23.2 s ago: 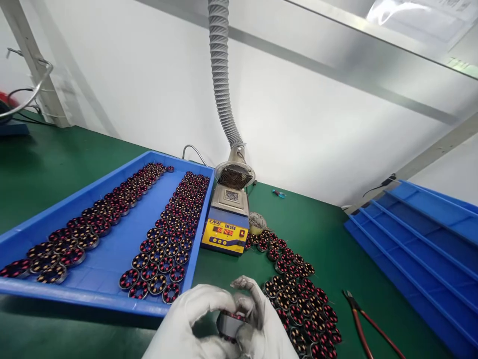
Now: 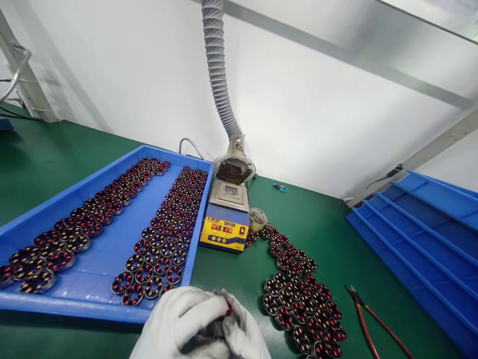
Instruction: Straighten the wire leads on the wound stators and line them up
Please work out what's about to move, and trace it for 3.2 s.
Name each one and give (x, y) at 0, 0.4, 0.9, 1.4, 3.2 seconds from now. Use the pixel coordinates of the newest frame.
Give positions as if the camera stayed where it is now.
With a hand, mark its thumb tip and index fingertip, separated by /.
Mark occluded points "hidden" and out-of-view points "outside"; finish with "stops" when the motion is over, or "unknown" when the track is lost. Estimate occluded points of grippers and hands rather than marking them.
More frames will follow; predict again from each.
wound stator with red coils: (226, 317) (223, 318) (218, 331) (217, 323) (229, 318)
left hand: (224, 339)/(224, 305) (199, 299)/(205, 286) (217, 312)/(221, 310) (207, 300)/(213, 302) (211, 300)/(206, 280)
right hand: (219, 320)/(211, 296) (233, 313)/(215, 296) (225, 320)/(208, 297) (227, 317)/(211, 295) (223, 324)/(232, 317)

